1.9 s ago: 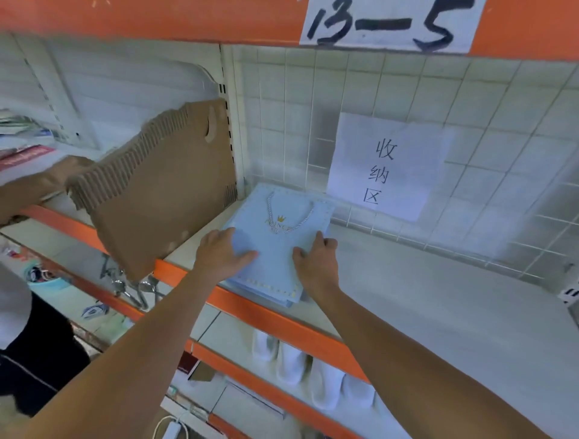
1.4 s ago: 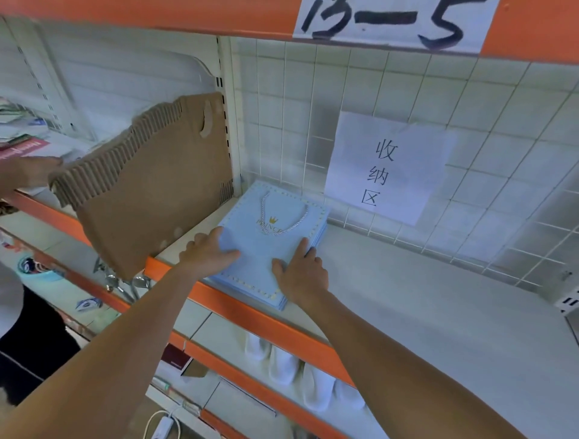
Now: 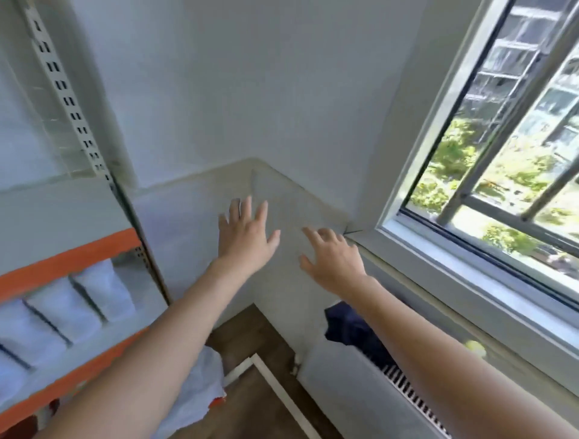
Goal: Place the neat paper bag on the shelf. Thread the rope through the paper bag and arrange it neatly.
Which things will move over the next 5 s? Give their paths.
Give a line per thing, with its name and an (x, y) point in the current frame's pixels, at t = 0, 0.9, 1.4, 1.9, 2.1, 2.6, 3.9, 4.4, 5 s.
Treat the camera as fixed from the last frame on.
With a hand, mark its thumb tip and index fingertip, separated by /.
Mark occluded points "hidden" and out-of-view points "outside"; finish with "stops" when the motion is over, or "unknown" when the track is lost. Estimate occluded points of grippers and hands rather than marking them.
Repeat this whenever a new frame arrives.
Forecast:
left hand: (274, 227)/(258, 198) outside unknown
right hand: (297, 252)/(303, 222) outside unknown

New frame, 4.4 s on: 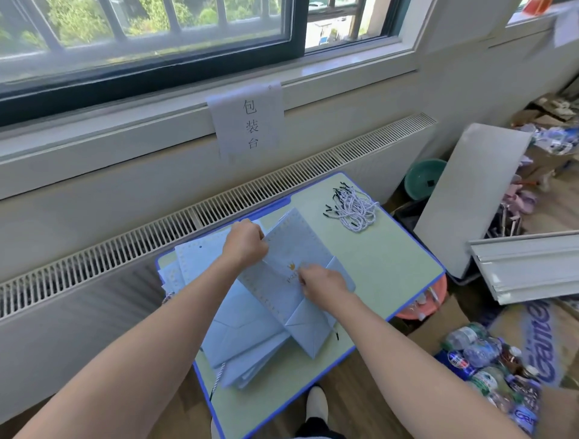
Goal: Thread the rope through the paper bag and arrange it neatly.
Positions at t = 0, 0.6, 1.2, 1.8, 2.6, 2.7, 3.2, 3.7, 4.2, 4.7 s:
light blue paper bag: (297, 281) (299, 280) (302, 277) (312, 269) (331, 255) (335, 252) (362, 254) (368, 267) (348, 267) (342, 265)
white rope handle: (282, 272) (311, 248) (307, 274) (323, 271) (341, 223) (342, 221) hidden hidden hidden hidden
left hand: (254, 245)/(258, 246) (272, 243)/(274, 231) (288, 231)/(298, 216) (300, 226)/(313, 212) (298, 235)/(302, 239) (306, 231)/(311, 230) (341, 211)/(338, 218) (347, 213)/(349, 211) (318, 222)/(320, 223) (313, 222)/(318, 217)
right hand: (308, 277)/(305, 275) (352, 223)/(353, 214) (316, 225)/(310, 217) (312, 219)/(308, 220) (358, 222)/(349, 214) (365, 221)/(353, 214) (367, 212)/(351, 211) (375, 207)/(376, 194) (357, 224)/(351, 216) (358, 216)/(357, 222)

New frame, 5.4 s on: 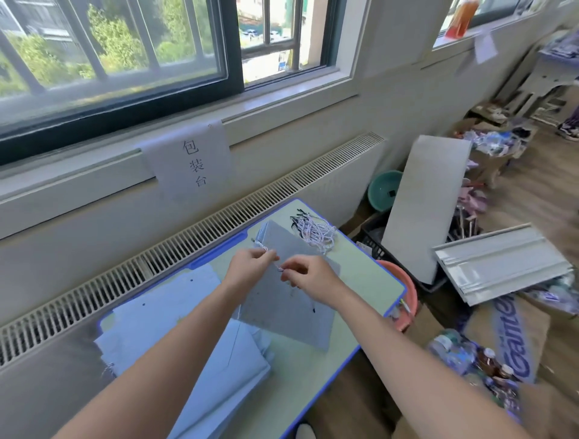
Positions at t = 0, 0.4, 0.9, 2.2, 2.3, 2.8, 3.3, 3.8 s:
light blue paper bag: (289, 294) (284, 314) (283, 315) (278, 306) (274, 305) (272, 301) (277, 295) (276, 307)
white rope handle: (282, 270) (285, 313) (281, 310) (308, 295) (306, 305) (299, 291) (292, 279) (287, 268)
left hand: (274, 251)/(280, 261) (279, 268)/(275, 277) (280, 272)/(276, 279) (267, 263)/(279, 241) (258, 262)/(276, 243) (267, 248)/(271, 253) (262, 261)/(274, 249) (251, 270)/(251, 277)
right hand: (284, 272)/(279, 272) (278, 251)/(277, 255) (286, 244)/(274, 239) (282, 251)/(276, 249) (271, 256)/(266, 249) (282, 266)/(279, 242) (294, 257)/(288, 246) (292, 279)/(288, 270)

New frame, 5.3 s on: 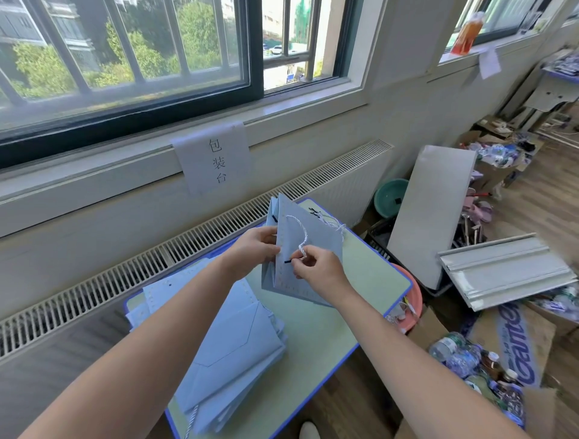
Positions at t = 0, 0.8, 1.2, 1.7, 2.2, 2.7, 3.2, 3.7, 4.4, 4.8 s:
light blue paper bag: (303, 253) (288, 264) (294, 256) (294, 257) (301, 265) (293, 263) (303, 257) (315, 258) (318, 264) (326, 287)
white rope handle: (301, 231) (300, 232) (304, 249) (309, 259) (315, 268) (317, 258) hidden hidden (329, 266) (329, 266)
left hand: (279, 254)/(291, 236) (285, 250)/(293, 251) (269, 251)/(265, 248) (267, 251)/(278, 236) (267, 248)/(295, 230) (257, 247)/(274, 222) (297, 236)/(292, 224) (294, 267)/(295, 270) (288, 234)/(297, 233) (279, 251)/(272, 242)
right hand: (297, 262)/(293, 264) (297, 256)/(298, 260) (319, 250)/(318, 240) (310, 251)/(303, 244) (320, 242)/(315, 246) (332, 259)/(328, 261) (309, 238)/(311, 248) (339, 241)/(347, 246) (349, 222)/(350, 219) (349, 246)/(350, 240)

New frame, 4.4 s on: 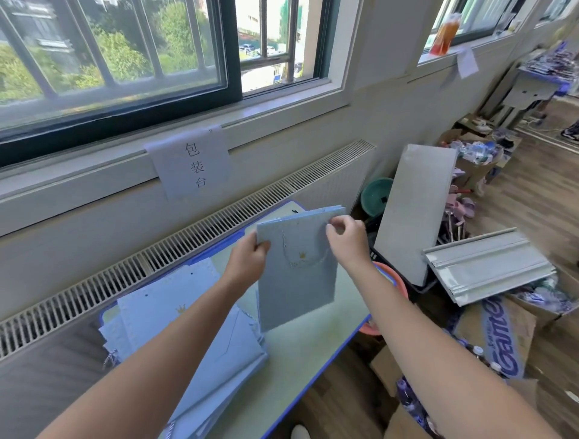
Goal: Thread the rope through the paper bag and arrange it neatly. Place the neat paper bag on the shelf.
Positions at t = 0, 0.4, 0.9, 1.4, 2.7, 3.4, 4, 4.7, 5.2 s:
light blue paper bag: (297, 269) (307, 291) (307, 307) (300, 305) (312, 295) (173, 259) outside hidden hidden
left hand: (265, 239)/(274, 238) (259, 257)/(252, 247) (288, 282)/(279, 274) (291, 281)/(282, 272) (291, 302)/(285, 285) (111, 272)/(80, 256) outside unknown
right hand: (328, 225)/(328, 222) (330, 248)/(331, 242) (313, 263)/(312, 259) (310, 286)/(309, 275) (337, 277)/(343, 283) (196, 229)/(203, 202) outside unknown

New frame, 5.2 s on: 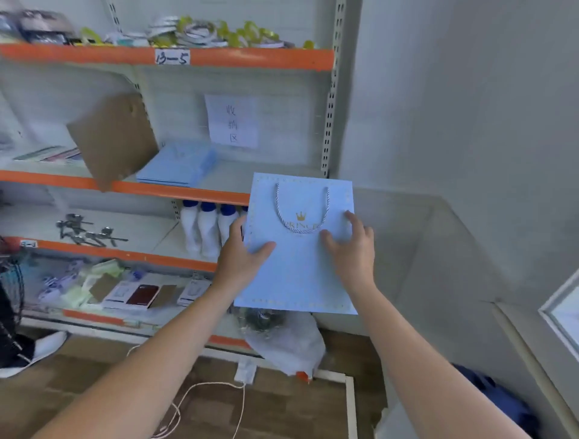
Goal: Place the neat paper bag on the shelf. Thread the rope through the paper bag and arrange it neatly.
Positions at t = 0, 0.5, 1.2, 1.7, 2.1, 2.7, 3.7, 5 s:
light blue paper bag: (299, 243) (216, 172) (175, 144) (173, 150) (174, 148) (168, 149) hidden hidden
left hand: (272, 243)/(252, 217) (210, 192)/(189, 182) (172, 161)/(155, 161) (166, 167)/(148, 163) (166, 165)/(155, 158) (246, 169)/(241, 160) outside unknown
right hand: (325, 231)/(346, 212) (254, 180)/(258, 164) (189, 162)/(201, 148) (185, 169)/(197, 158) (188, 165)/(197, 156) (265, 175)/(274, 168) outside unknown

